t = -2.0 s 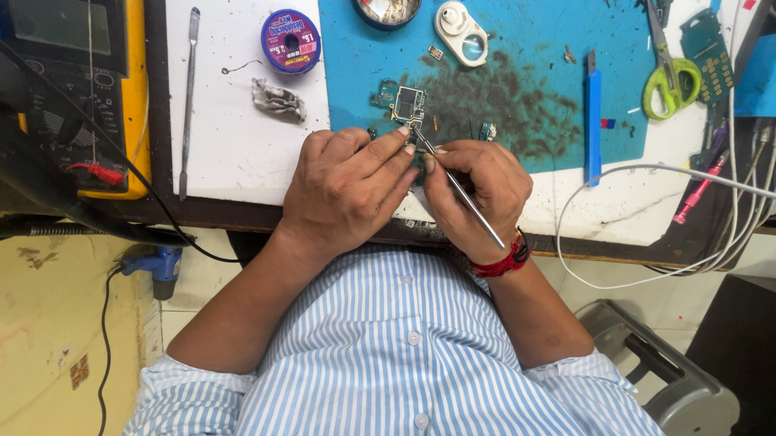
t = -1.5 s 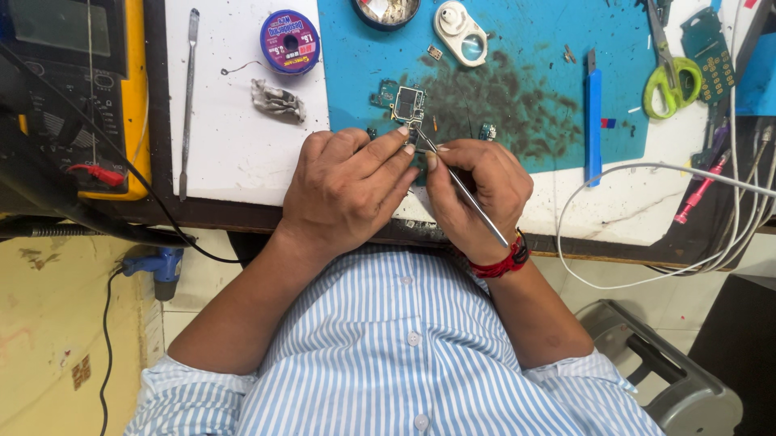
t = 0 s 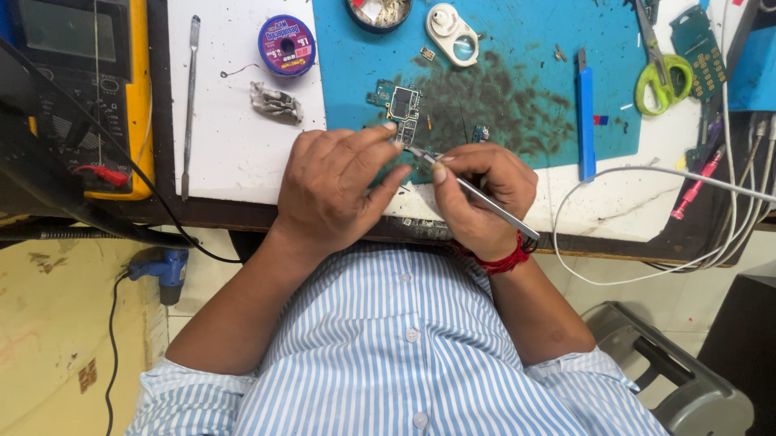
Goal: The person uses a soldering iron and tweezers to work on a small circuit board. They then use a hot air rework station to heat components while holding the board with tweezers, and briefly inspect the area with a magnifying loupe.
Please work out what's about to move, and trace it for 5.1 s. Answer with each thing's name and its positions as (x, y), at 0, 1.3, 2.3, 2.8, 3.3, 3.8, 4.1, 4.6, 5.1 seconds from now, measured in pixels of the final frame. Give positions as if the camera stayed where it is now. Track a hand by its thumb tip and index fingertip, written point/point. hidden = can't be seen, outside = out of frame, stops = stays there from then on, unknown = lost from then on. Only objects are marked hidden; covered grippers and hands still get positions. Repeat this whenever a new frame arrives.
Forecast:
metal tweezers: (473, 193) hidden (565, 96) (554, 98) (547, 100) (546, 99) (578, 87) (599, 78) (503, 141)
left hand: (405, 170)/(398, 142) (383, 149)/(375, 141) (298, 129)/(290, 90) (353, 150)/(337, 137) (353, 150)/(338, 137) (354, 151)/(339, 137) (355, 152)/(339, 138) (352, 151)/(337, 138) (381, 164)/(366, 143)
right hand: (437, 166)/(449, 163) (534, 9)/outside (516, 89)/(534, 71) (514, 89)/(534, 77) (506, 92)/(523, 78) (506, 91)/(523, 79) (562, 78)/(565, 73) (620, 90)/(607, 116) (464, 139)/(478, 125)

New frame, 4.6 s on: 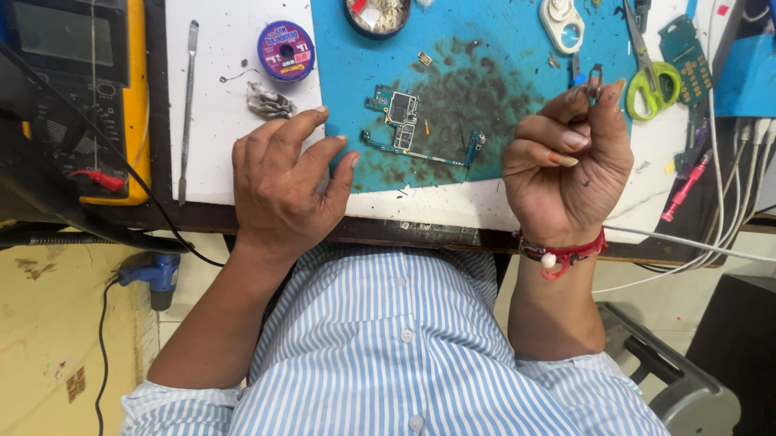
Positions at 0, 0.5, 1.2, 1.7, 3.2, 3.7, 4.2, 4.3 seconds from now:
metal tweezers: (594, 87) (501, 147) (489, 152) (487, 155) (505, 136) (512, 131) (479, 24) (475, 34)
left hand: (352, 156)/(337, 143) (381, 169)/(366, 148) (395, 168)/(381, 149) (396, 171)/(381, 151) (395, 172)/(378, 149) (395, 171)/(380, 149) (400, 147)/(372, 93) (412, 123)/(370, 45)
right hand: (614, 99)/(602, 124) (462, 145)/(476, 132) (446, 151)/(459, 141) (444, 154)/(454, 145) (466, 128)/(483, 116) (478, 119)/(496, 105) (438, 23)/(442, 14) (438, 23)/(444, 9)

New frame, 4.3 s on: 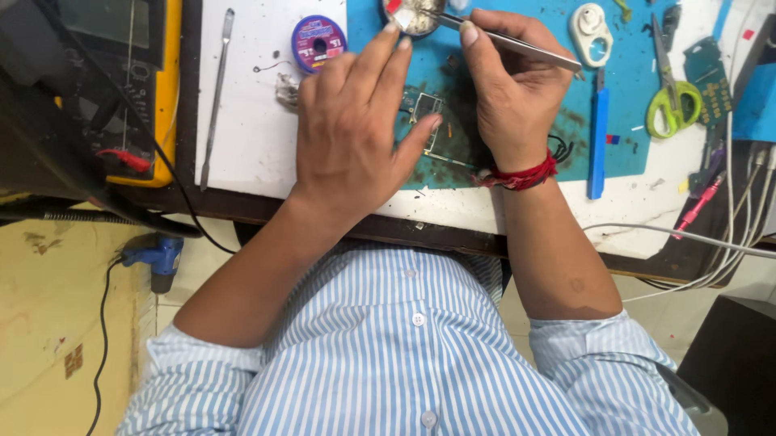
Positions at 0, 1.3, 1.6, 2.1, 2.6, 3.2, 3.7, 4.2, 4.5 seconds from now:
metal tweezers: (503, 40) (490, 34) (503, 33) (533, 34) (564, 104) (514, 160) (515, 169) (507, 168) (502, 170)
black and yellow hot air gun: hidden hidden hidden (15, 53) hidden hidden (327, 244) (349, 108) (386, 73)
left hand: (433, 124)/(400, 43) (440, 106)/(397, 23) (438, 104)/(395, 22) (351, 122)/(330, 78) (5, 179)/(93, 146) outside/(26, 177) (295, 239)/(265, 221) (357, 59)/(362, 97) outside/(375, 48)
right hand: (468, 27)/(475, 14) (458, 31)/(465, 6) (472, 25)/(479, 4) (513, 27)/outside (548, 104)/(558, 79) (496, 162)/(508, 139) (489, 161)/(496, 147) (473, 162)/(482, 147) (469, 162)/(479, 148)

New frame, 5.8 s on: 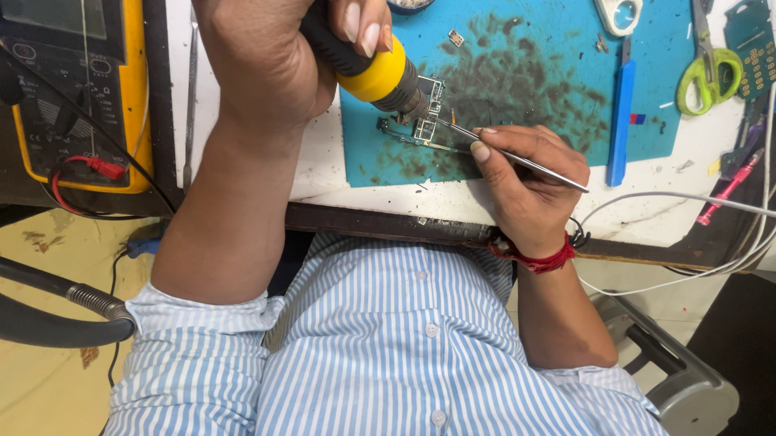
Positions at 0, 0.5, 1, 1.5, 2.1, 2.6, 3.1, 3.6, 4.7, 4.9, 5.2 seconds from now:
metal tweezers: (512, 155) (507, 157) (509, 158) (545, 132) (540, 131) (527, 137) (521, 144) stops
black and yellow hot air gun: (358, 58) (359, 58) (363, 59) (359, 67) (355, 68) (347, 46) (356, 58) stops
left hand: outside/(343, 22) outside/(350, 18) outside/(353, 22) outside/(329, 16) outside/(326, 12) outside/(311, 12) outside/(330, 25) stops
right hand: (477, 146)/(486, 133) (476, 149)/(484, 134) (480, 149)/(490, 136) (513, 128)/(528, 113) (508, 125)/(520, 111) (493, 139)/(505, 127) (483, 145)/(494, 132) stops

